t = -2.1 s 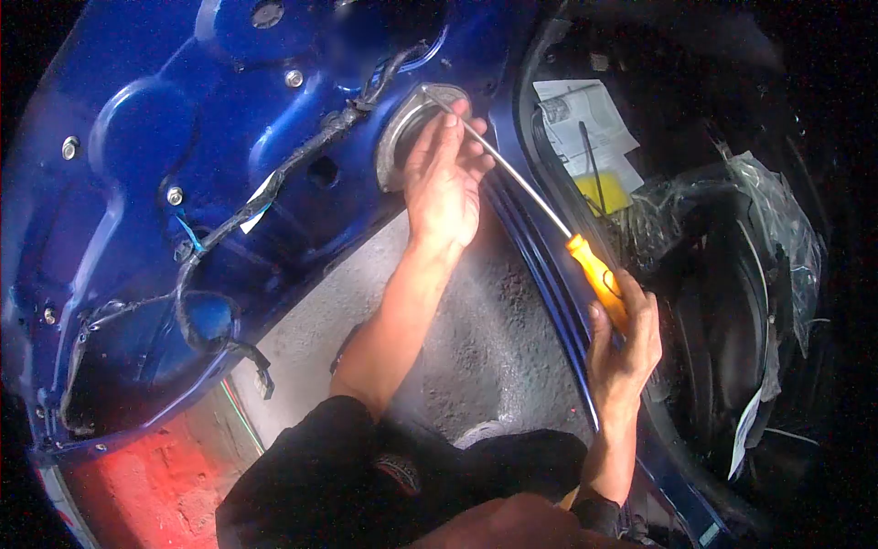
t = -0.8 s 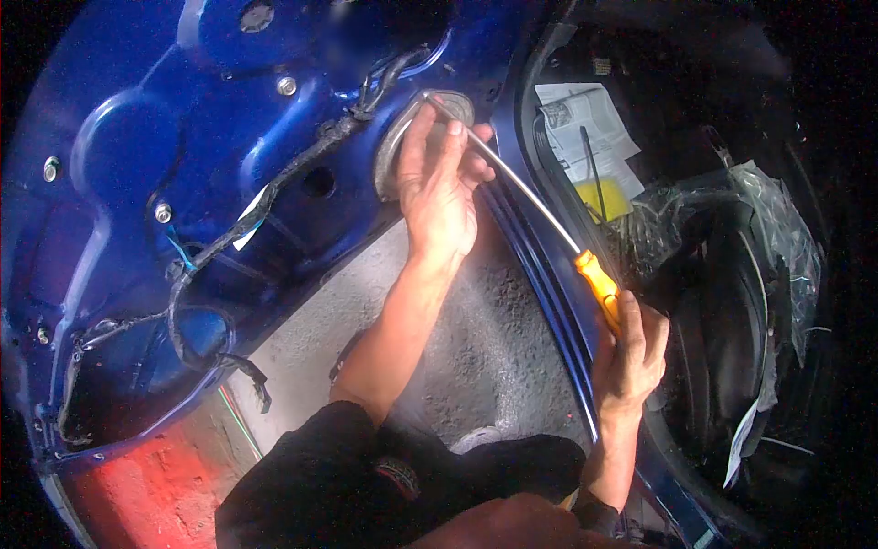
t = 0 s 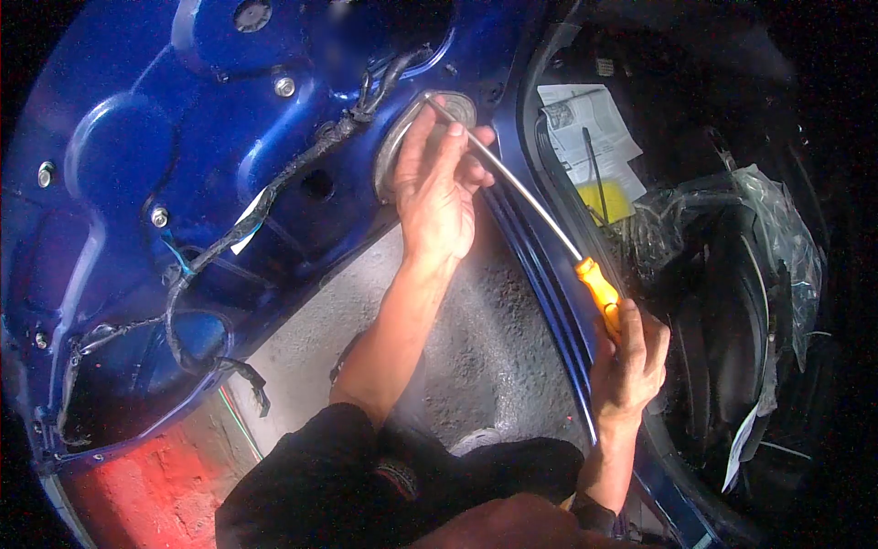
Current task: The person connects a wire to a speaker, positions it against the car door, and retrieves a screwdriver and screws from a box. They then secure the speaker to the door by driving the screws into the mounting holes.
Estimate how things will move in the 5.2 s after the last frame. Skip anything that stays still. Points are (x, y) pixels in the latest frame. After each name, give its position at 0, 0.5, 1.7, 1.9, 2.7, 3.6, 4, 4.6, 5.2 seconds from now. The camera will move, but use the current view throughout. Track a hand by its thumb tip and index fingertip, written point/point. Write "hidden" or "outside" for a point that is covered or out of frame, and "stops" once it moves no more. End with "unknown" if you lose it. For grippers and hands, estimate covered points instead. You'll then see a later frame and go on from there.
long screwdriver with yellow handle: (576, 254) (580, 250) (575, 255) (572, 253) (580, 251) (593, 240) (595, 234) (705, 280) (672, 306)
left hand: (453, 132)/(440, 99) (452, 131)/(439, 97) (452, 133)/(440, 100) (453, 134)/(441, 100) (449, 130)/(443, 98) (448, 115)/(461, 110) (444, 112)/(456, 110) (468, 165)/(453, 141) (449, 74)/(421, 53)
right hand: (599, 323)/(627, 299) (609, 319)/(633, 296) (598, 324)/(628, 296) (595, 324)/(625, 296) (608, 324)/(633, 294) (618, 330)/(656, 271) (623, 309)/(653, 271) (681, 345)/(682, 343) (658, 366)/(653, 367)

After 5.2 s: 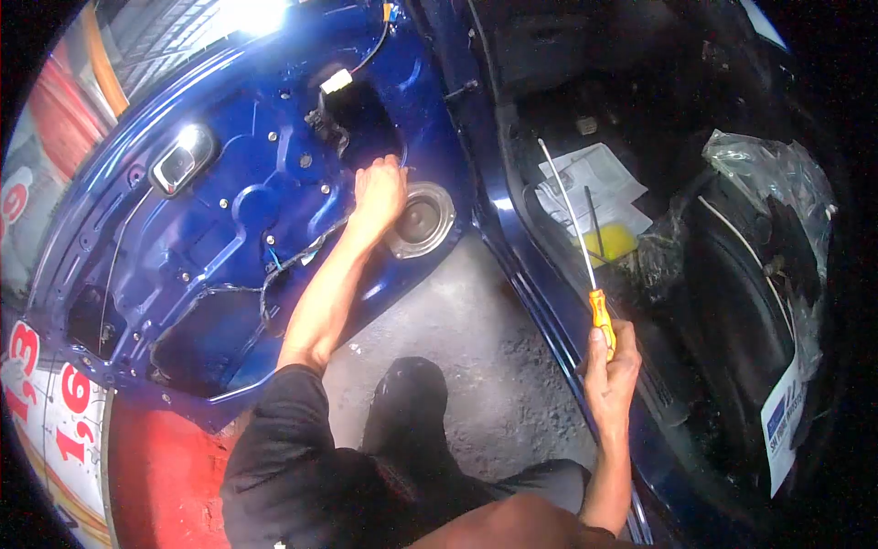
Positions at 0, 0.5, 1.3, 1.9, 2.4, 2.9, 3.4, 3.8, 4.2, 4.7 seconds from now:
long screwdriver with yellow handle: (590, 272) (603, 276) (613, 274) (609, 273) (623, 268) (622, 270) (612, 277) (605, 331) (605, 346) (529, 448)
left hand: (407, 172)/(393, 165) (387, 88)/(363, 63) (255, 258)/(246, 260) (269, 315)/(281, 324) (285, 315)/(285, 317) (287, 313)/(295, 337) (285, 316)/(290, 327) (343, 364)/(336, 358) (346, 351)/(340, 354) (379, 340)/(405, 377)
right hand: (596, 330)/(600, 337) (610, 332)/(614, 337) (614, 324)/(616, 326) (612, 322)/(612, 324) (620, 316)/(624, 316) (615, 319)/(619, 320) (607, 316)/(617, 316) (584, 365)/(601, 358) (568, 390)/(590, 381) (493, 493)/(516, 483)

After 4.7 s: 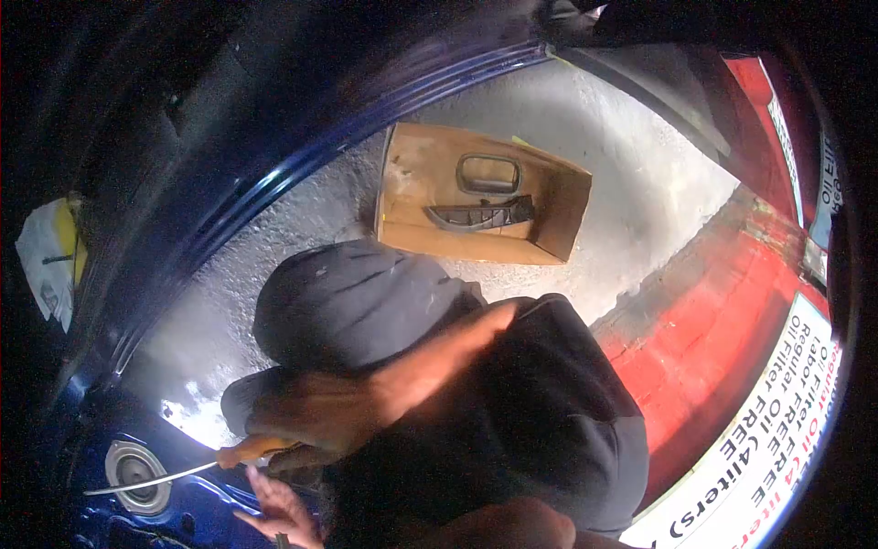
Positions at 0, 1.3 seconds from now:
long screwdriver with yellow handle: (206, 467) (203, 409)
left hand: (227, 512)/(244, 467) (163, 402)/(178, 394)
right hand: (278, 468)/(258, 438) (495, 178)/(487, 174)

